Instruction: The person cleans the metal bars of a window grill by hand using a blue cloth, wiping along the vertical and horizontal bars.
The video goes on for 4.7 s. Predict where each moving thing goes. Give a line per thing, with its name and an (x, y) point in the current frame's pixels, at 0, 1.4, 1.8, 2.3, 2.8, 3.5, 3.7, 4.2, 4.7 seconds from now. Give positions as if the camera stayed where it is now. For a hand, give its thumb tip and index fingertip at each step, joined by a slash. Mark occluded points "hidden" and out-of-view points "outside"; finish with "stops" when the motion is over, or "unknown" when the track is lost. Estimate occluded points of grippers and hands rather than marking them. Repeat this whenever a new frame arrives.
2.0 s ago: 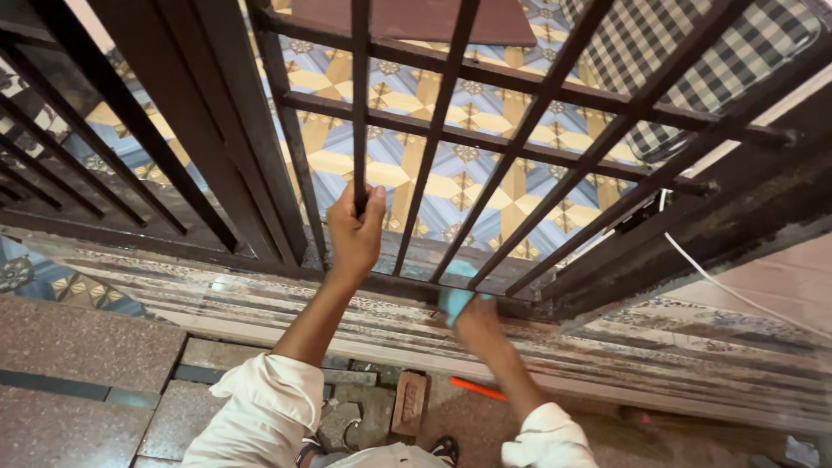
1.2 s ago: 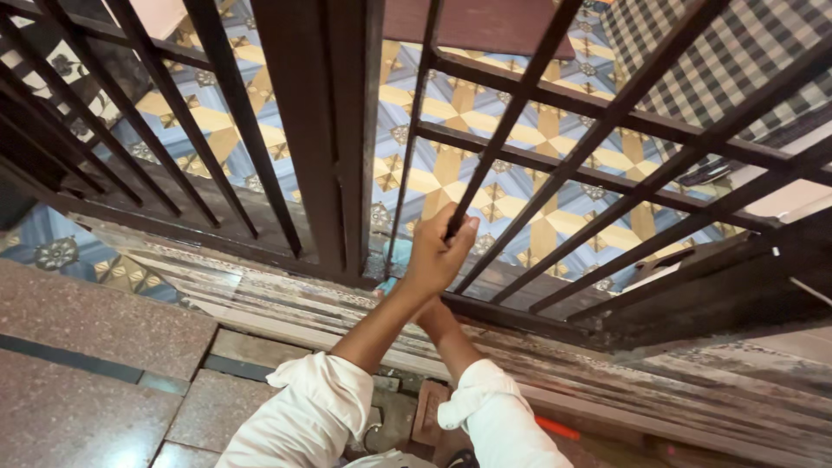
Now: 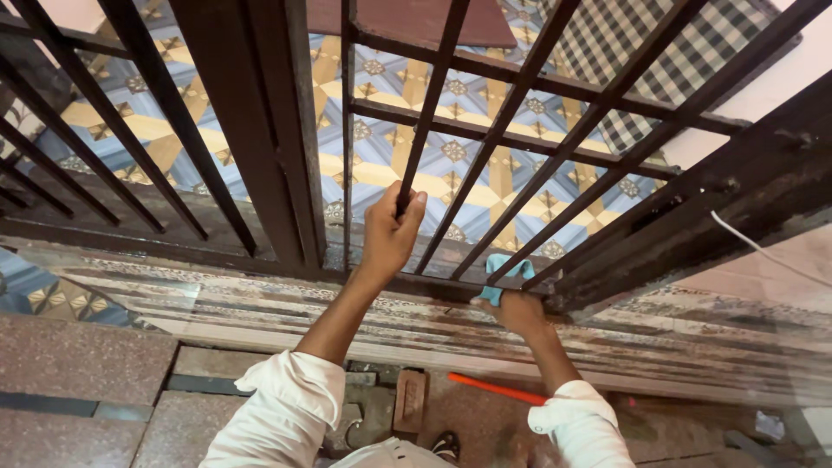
blue cloth: (504, 277) (423, 275) (490, 286) (489, 285) (489, 283) (352, 274) (350, 264) (468, 278) (486, 281)
left hand: (422, 195)/(414, 209) (419, 193)/(412, 206) (411, 189)/(406, 207) (405, 190)/(401, 203) (407, 188)/(403, 204) (425, 192)/(416, 206) (419, 189)/(411, 204) stops
right hand: (474, 302)/(491, 298) (432, 297)/(437, 288) (480, 300)/(505, 305) (475, 303)/(501, 304) (475, 300)/(492, 299) (363, 283)/(361, 272) (360, 280)/(365, 272) (466, 303)/(476, 299) (482, 301)/(496, 305)

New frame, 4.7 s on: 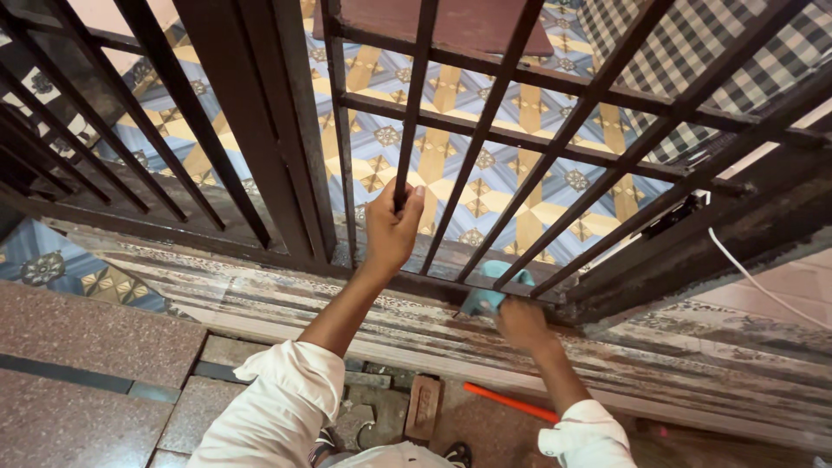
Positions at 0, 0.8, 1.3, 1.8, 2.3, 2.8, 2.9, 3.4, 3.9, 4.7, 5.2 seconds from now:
blue cloth: (494, 289) (362, 255) (454, 285) (490, 292) (432, 274) (368, 246) (369, 247) (460, 273) (516, 282) (515, 283) (445, 272)
right hand: (489, 308)/(504, 314) (351, 285)/(359, 283) (465, 311)/(467, 309) (483, 308)/(498, 310) (421, 303)/(435, 301) (361, 283)/(358, 279) (362, 284)/(358, 282) (436, 300)/(454, 280) (487, 311)/(505, 296) (484, 309)/(503, 292) (437, 302)/(447, 301)

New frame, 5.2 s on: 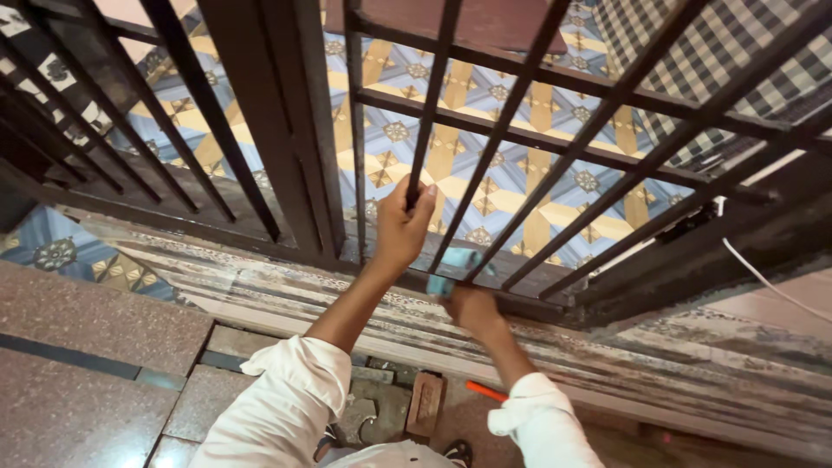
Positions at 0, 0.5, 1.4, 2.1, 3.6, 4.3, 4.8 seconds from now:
blue cloth: (452, 270) (369, 260) (507, 296) (371, 265) (537, 329) (531, 318) (484, 300)
right hand: (444, 300)/(454, 299) (373, 289)/(376, 279) (501, 310)/(520, 305) (382, 288)/(385, 286) (533, 324)/(541, 313) (542, 313)/(544, 307) (486, 300)/(494, 290)

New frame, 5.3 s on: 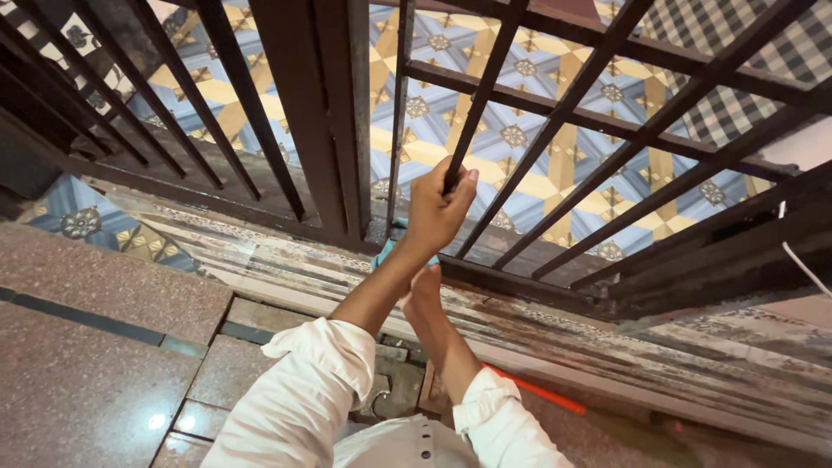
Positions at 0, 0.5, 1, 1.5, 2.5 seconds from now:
blue cloth: (394, 252) (458, 282) (569, 319) (597, 316) (599, 310)
left hand: (474, 173)/(463, 189) (470, 169)/(463, 181) (453, 162)/(446, 175) stops
right hand: (410, 250)/(407, 247) (459, 285)/(464, 269) (576, 321)/(584, 304) (574, 325)/(587, 296) (587, 320)/(592, 302)

